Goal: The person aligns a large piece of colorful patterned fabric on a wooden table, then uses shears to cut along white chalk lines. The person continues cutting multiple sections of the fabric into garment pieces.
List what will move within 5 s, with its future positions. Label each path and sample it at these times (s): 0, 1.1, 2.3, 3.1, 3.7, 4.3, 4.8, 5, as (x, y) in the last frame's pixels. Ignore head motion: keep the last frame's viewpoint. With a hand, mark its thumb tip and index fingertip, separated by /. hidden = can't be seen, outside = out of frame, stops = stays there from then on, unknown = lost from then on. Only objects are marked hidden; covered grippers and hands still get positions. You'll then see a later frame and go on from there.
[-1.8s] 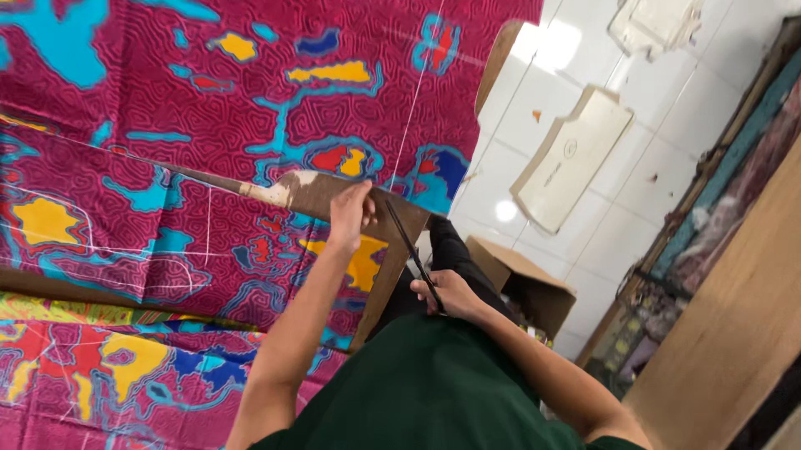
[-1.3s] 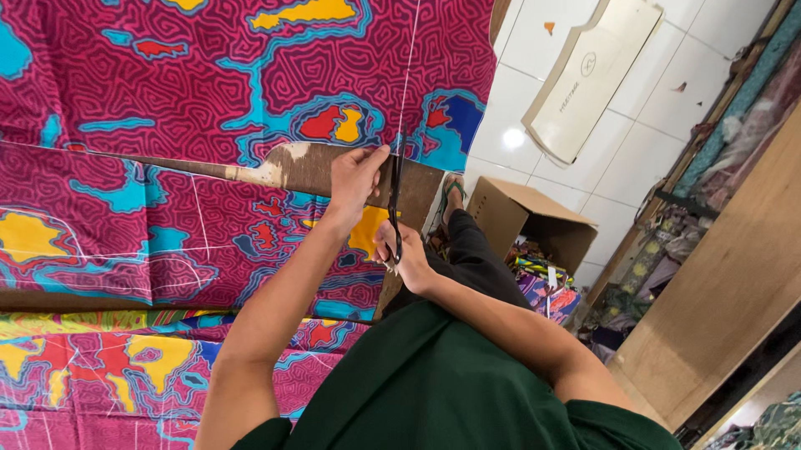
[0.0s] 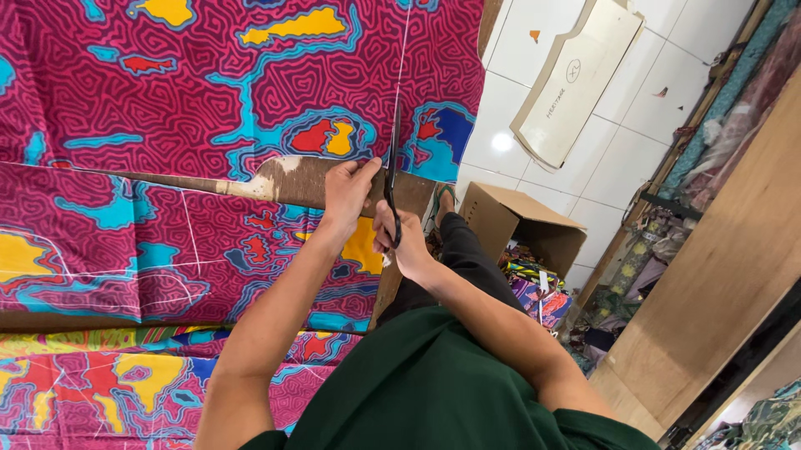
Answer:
black tailor's shears: (390, 181) (403, 97) outside outside outside (380, 16) (243, 208) (241, 199)
large magenta patterned fabric panel: (206, 50) (202, 11) outside outside outside outside outside outside
left hand: (376, 159)/(372, 179) (376, 159)/(371, 178) (374, 158)/(365, 178) (372, 155)/(363, 177) (373, 154)/(368, 175) (371, 145)/(370, 167) (394, 155)/(403, 151) (428, 163)/(435, 149)
right hand: (384, 202)/(378, 227) (395, 115)/(388, 150) (413, 4)/(404, 54) outside outside (371, 38)/(377, 59) (299, 195)/(282, 185) (301, 193)/(295, 187)

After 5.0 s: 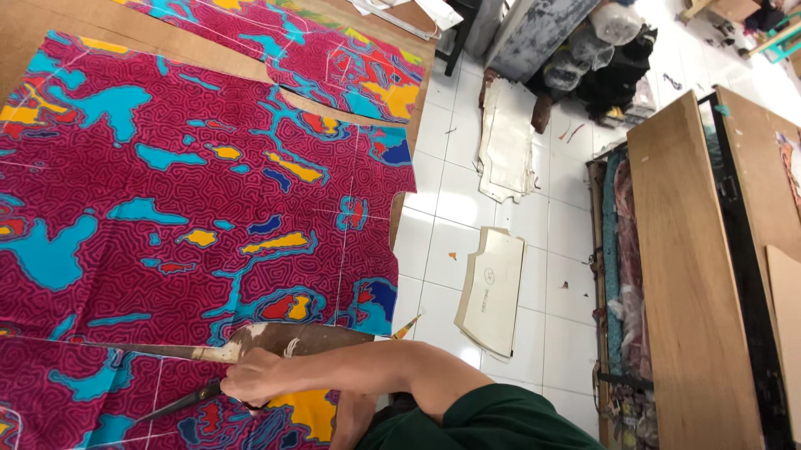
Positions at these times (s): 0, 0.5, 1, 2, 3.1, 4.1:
black tailor's shears: (206, 394) (160, 428) stops
large magenta patterned fabric panel: (200, 206) (200, 206) (167, 236) (173, 231) (192, 222) (148, 208)
narrow chalk-marked magenta fabric piece: (307, 50) (307, 50) (307, 50) (307, 50) (307, 50) outside
left hand: (365, 372)/(373, 361) (338, 379)/(336, 373) (328, 375)/(320, 392) (259, 375)/(260, 361) (271, 357)/(275, 368) (290, 233)/(259, 224)
right hand: (254, 395)/(249, 389) (323, 264)/(333, 253) (377, 154)/(377, 131) (323, 112)/(317, 120) (318, 137)/(327, 126) (354, 55)/(347, 30)

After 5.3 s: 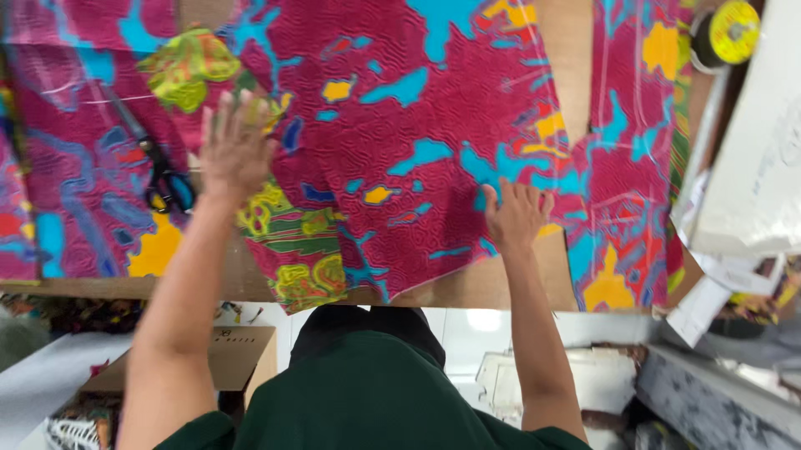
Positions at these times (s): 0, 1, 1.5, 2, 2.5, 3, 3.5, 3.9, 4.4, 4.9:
black tailor's shears: (153, 155) (164, 111) (266, 123) (540, 285) (562, 351) (513, 329) (518, 326) (517, 329) (517, 316) (535, 305)
large magenta patterned fabric panel: (394, 131) (420, 127) (455, 157) stops
left hand: (280, 147)/(269, 111) (210, 116)/(172, 105) (256, 86)/(250, 78) (530, 258)/(531, 267) (553, 273)/(576, 255) (550, 259)/(571, 243) unknown
right hand: (487, 187)/(505, 174) (465, 253)/(491, 236) (441, 292)/(438, 286) (493, 307)/(490, 294) (537, 362)/(528, 374) (501, 353)/(492, 364) (504, 347)/(497, 360) (502, 349)/(495, 366) (498, 328)/(488, 343) (512, 318)/(502, 334)

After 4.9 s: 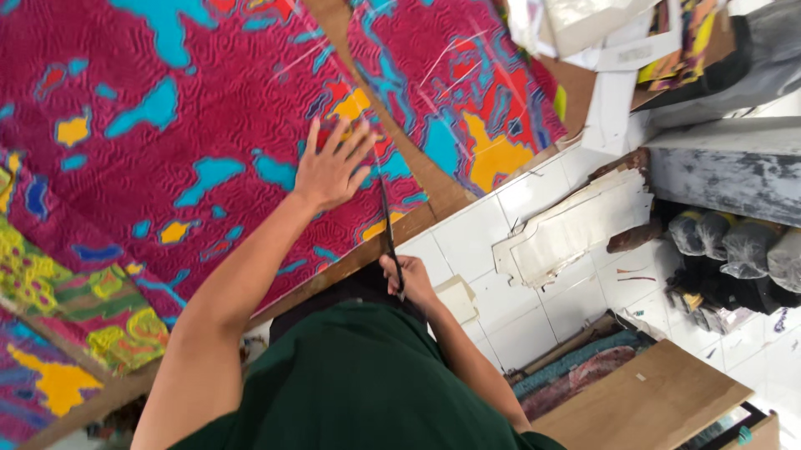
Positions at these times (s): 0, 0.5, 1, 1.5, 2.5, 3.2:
black tailor's shears: (389, 235) (393, 232) (396, 213) (389, 187) (370, 143) (353, 115)
left hand: (366, 168)/(370, 131) (360, 142)/(359, 104) (358, 140)/(357, 101) (327, 96)/(312, 55) (311, 83)/(293, 44) (250, 45)/(236, 37)
right hand: (383, 259)/(389, 277) (386, 252)/(392, 269) (391, 233)/(396, 247) (390, 213)/(402, 229) (371, 172)/(386, 187) (355, 146)/(376, 162)

